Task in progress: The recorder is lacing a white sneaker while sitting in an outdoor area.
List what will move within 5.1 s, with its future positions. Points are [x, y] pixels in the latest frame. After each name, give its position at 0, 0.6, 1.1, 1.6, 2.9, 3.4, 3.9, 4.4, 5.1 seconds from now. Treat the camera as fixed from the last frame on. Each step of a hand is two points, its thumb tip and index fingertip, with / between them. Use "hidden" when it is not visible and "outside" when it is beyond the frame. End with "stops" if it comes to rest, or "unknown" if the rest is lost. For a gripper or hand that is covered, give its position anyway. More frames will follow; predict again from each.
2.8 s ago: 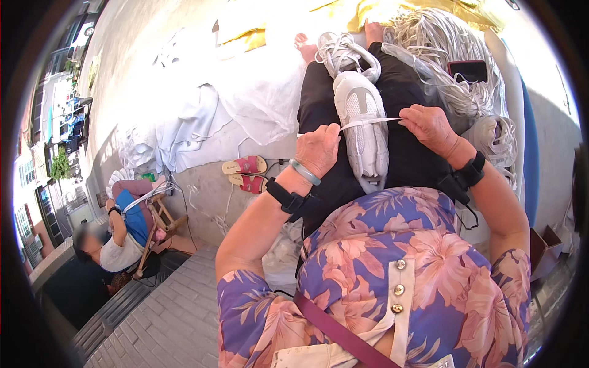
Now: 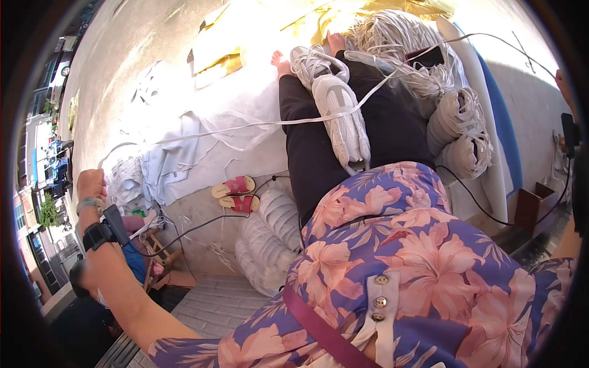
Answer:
white sneaker: [341, 122] [327, 133] [326, 134] [326, 135] [333, 131] [332, 132] [329, 130] [309, 137] [304, 135]
white flat shoelace: [339, 115] [330, 117] [330, 116] [327, 119] [324, 115] [321, 108] [320, 103] [321, 113] [314, 110]
left hand: [100, 171]/[102, 183] [320, 129]/[319, 139] [319, 129]/[321, 137] [313, 127]/[317, 134] [313, 121]/[316, 129] [311, 122]/[310, 130] [311, 114]/[308, 118] [304, 124]/[300, 127] [312, 129]/[304, 122]
right hand: [547, 79]/[549, 81] [353, 111]/[355, 113] [345, 112]/[346, 112] [345, 111]/[349, 112] [339, 139]/[336, 127] [344, 139]/[336, 113] [340, 136]/[332, 108] [329, 142]/[325, 119] [317, 127]/[316, 120]

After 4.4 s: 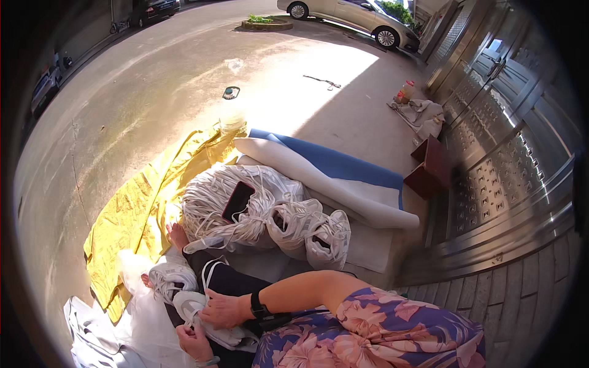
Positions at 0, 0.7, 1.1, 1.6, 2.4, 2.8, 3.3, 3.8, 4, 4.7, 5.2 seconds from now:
white flat shoelace: [197, 311] [192, 311] [189, 312] [188, 312] [186, 316] [184, 315] [184, 313] [183, 312] [182, 313] [191, 311] [188, 310]
left hand: [193, 327]/[192, 330] [200, 326]/[192, 323] [194, 324]/[194, 327] [199, 326]/[194, 327] [198, 327]/[192, 327] [198, 327]/[192, 326] [199, 325]/[192, 320] [194, 328]/[191, 324] [194, 331]/[191, 330] [204, 324]/[205, 323] [202, 324]/[204, 322]
right hand: [218, 326]/[202, 314] [202, 322]/[199, 317] [200, 324]/[200, 321] [197, 325]/[196, 322] [195, 326]/[195, 319] [193, 326]/[193, 317] [195, 320]/[193, 316] [193, 318]/[192, 313] [194, 320]/[192, 315] [204, 319]/[202, 318] [210, 321]/[212, 319]

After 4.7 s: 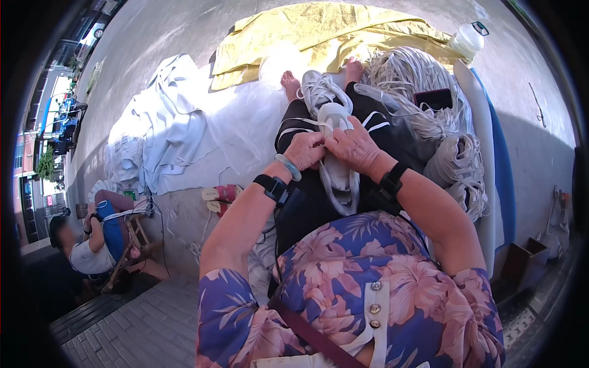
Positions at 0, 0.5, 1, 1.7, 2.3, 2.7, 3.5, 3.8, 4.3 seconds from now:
white flat shoelace: [329, 129] [326, 126] [340, 141] [355, 150] [345, 147] [340, 143] [346, 140] [353, 138] [346, 139]
left hand: [326, 150]/[327, 149] [324, 148]/[326, 148] [332, 148]/[325, 133] [334, 145]/[336, 136] [328, 140]/[331, 135] [318, 131]/[319, 125] [331, 138]/[318, 122] [346, 138]/[324, 108] [340, 150]/[324, 106]
right hand: [335, 146]/[334, 144] [334, 153]/[336, 153] [387, 197]/[397, 197] [464, 251]/[464, 258] [370, 171]/[376, 162] [369, 193]/[375, 192] [380, 161]/[382, 161] [349, 155]/[358, 145] [342, 170]/[352, 166]

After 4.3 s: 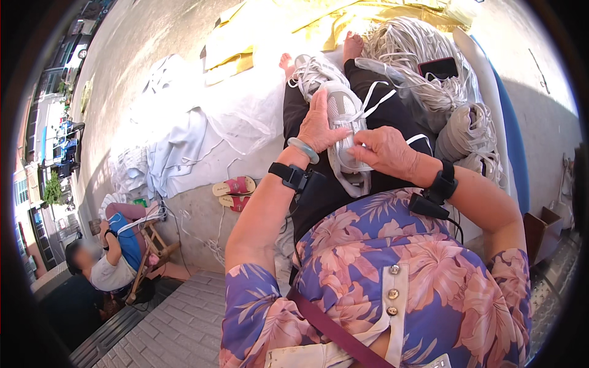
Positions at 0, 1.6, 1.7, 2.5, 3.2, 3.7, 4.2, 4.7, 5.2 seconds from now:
white flat shoelace: [353, 120] [352, 115] [350, 115] [355, 111] [331, 129] [332, 124] [341, 125] [347, 127] [341, 128]
left hand: [348, 131]/[325, 87] [349, 131]/[317, 97] [347, 132]/[316, 96] [352, 130]/[351, 126] [182, 258]/[184, 261] [123, 248]/[123, 238] [106, 253]/[108, 246] [123, 269]/[126, 267] [153, 289]/[162, 293]
right hand: [354, 153]/[362, 147] [364, 129]/[363, 126] [364, 128]/[362, 126] [363, 130]/[355, 129] [355, 133]/[351, 118] [368, 98]/[366, 97] [365, 92]/[366, 97] [371, 86]/[373, 95] [360, 96]/[366, 100]

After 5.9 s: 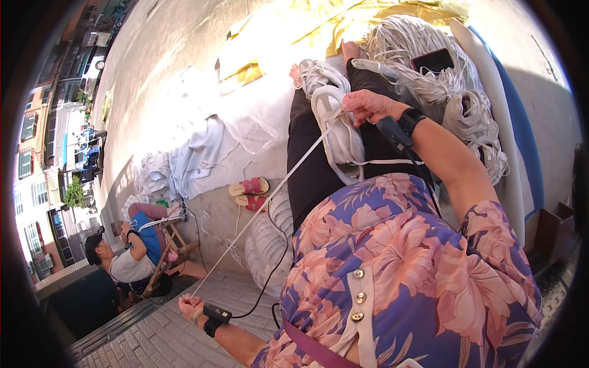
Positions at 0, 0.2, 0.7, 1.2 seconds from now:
left hand: [178, 296]/[184, 299] [179, 295]/[185, 298] [183, 312]/[188, 314] [186, 221]/[191, 223]

